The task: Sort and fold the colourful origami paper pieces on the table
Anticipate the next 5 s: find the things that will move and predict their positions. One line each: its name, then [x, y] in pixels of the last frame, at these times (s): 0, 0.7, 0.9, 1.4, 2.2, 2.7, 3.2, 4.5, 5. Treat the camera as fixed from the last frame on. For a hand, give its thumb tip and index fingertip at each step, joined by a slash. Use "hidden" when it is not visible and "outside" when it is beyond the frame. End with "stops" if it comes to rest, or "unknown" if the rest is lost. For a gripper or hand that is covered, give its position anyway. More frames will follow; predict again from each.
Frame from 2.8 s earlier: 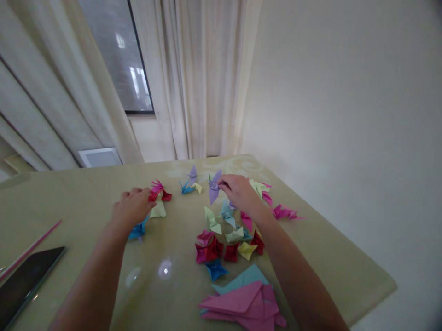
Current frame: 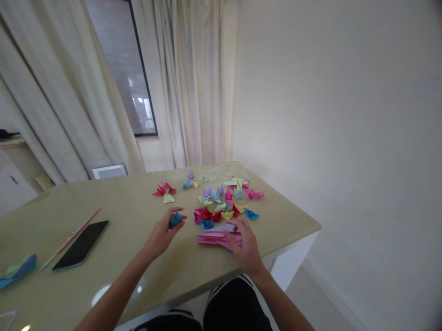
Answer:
blue paper crane: [175, 220] [265, 201] stops
pale green paper plane: [168, 197] [168, 197] [168, 195] [164, 206] [192, 235] [210, 247] [227, 229] [219, 245] [220, 245]
stack of mostly pink paper planes: [220, 239] [220, 239] [220, 239] [220, 239] [220, 239] [220, 239] [223, 240] [221, 251] [220, 249]
left hand: [184, 222]/[184, 209] [174, 204]/[171, 195] [174, 200]/[171, 196] [160, 213]/[161, 211] [189, 235]/[195, 226] [214, 253]/[214, 247] [205, 230]/[206, 223] [214, 248]/[213, 245] [214, 250]/[215, 248]
right hand: [225, 228]/[225, 221] [265, 195]/[265, 198] [265, 199]/[266, 198] [267, 199]/[271, 201] [214, 237]/[210, 226] [215, 248]/[218, 249] [232, 228]/[231, 222] [220, 260]/[219, 242] [216, 260]/[220, 241]

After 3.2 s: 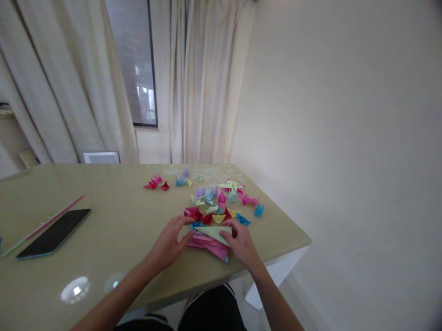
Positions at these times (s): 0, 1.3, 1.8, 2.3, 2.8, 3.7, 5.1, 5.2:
pale green paper plane: [217, 234] [206, 250] [207, 250] [210, 247] [206, 242] hidden hidden hidden
stack of mostly pink paper planes: [211, 245] [207, 256] [207, 254] [211, 243] [208, 239] [206, 238] [212, 245] [212, 244]
left hand: [194, 232]/[196, 225] [200, 252]/[200, 249] [200, 254]/[202, 252] [195, 245]/[201, 239] [191, 244]/[200, 236] [200, 250]/[206, 232] [195, 257]/[208, 246] [198, 256]/[210, 243]
right hand: [222, 233]/[222, 227] [205, 266]/[206, 246] [201, 266]/[208, 246] [212, 238]/[217, 239] [204, 233]/[208, 220] [206, 246]/[205, 232] [217, 234]/[215, 226] [217, 234]/[215, 226]

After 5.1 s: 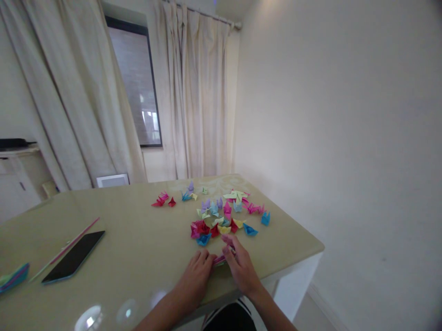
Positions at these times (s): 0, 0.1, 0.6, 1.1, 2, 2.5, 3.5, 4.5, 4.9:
stack of mostly pink paper planes: [220, 258] [220, 257] [217, 256] [215, 259] [217, 262] [217, 254] [222, 272] [227, 281] [214, 287]
left hand: [205, 272]/[217, 260] [207, 271]/[218, 256] [207, 269]/[212, 259] [208, 269]/[213, 261] [210, 271]/[215, 266] [209, 271]/[215, 264] [209, 276]/[212, 276] [215, 287]/[213, 308] [190, 255]/[205, 259]
right hand: [223, 246]/[221, 238] [223, 245]/[221, 238] [222, 245]/[221, 235] [215, 248]/[215, 234] [218, 240]/[216, 231] [213, 247]/[211, 236] [216, 271]/[213, 275] [231, 285]/[230, 292] [215, 293]/[207, 303]

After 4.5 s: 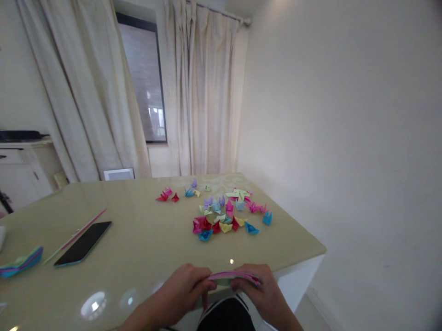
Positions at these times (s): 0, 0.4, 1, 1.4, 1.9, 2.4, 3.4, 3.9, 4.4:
pale green paper plane: hidden [208, 282] [208, 294] [205, 298] [199, 308] [185, 313] [182, 320] [200, 303] [216, 288]
stack of mostly pink paper planes: [228, 277] [215, 281] [209, 290] [207, 293] [200, 290] [185, 308] [182, 318] [196, 316] [215, 290]
left hand: [216, 281]/[213, 301] [193, 249]/[207, 254] [181, 241]/[181, 277] [184, 238]/[179, 274] [194, 230]/[186, 262] [183, 236]/[174, 266] [177, 257]/[171, 280] [199, 270]/[190, 293] [210, 276]/[210, 286]
right hand: [231, 280]/[230, 287] [216, 287]/[208, 296] [208, 291]/[201, 297] [205, 288]/[201, 290] [189, 284]/[189, 278] [179, 288]/[179, 284] [175, 303]/[176, 300] [179, 328]/[182, 298] unknown

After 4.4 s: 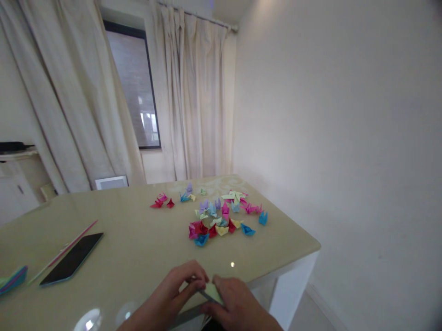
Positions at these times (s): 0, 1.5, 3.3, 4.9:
pale green paper plane: [212, 292] [207, 283] hidden hidden
stack of mostly pink paper planes: [211, 294] [206, 285] [202, 313] hidden
left hand: [205, 281]/[206, 291] [195, 284]/[200, 277] [215, 324]/[193, 316] [208, 288]/[195, 308]

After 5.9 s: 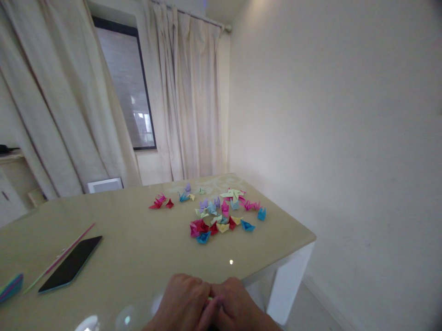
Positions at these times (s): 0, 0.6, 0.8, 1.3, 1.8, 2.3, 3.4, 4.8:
pale green paper plane: [207, 293] [202, 291] [202, 299] [203, 299] [204, 299] [210, 294] hidden [201, 267]
stack of mostly pink paper planes: [211, 300] [202, 292] [202, 299] [206, 304] [204, 299] [210, 295] hidden [202, 268]
red paper crane: [156, 205] [156, 205] [156, 205] [156, 205] [156, 205] [156, 205] hidden [186, 221]
left hand: [217, 297]/[204, 309] [212, 281]/[202, 296] [211, 292]/[201, 305] [210, 301]/[202, 315] [210, 291]/[204, 303] [212, 298]/[204, 301] unknown
right hand: [204, 307]/[207, 316] [194, 304]/[195, 302] [197, 315]/[190, 305] [195, 314]/[203, 320] [198, 312]/[191, 301] [199, 306]/[211, 296] [203, 264]/[207, 267] [204, 268]/[208, 269]

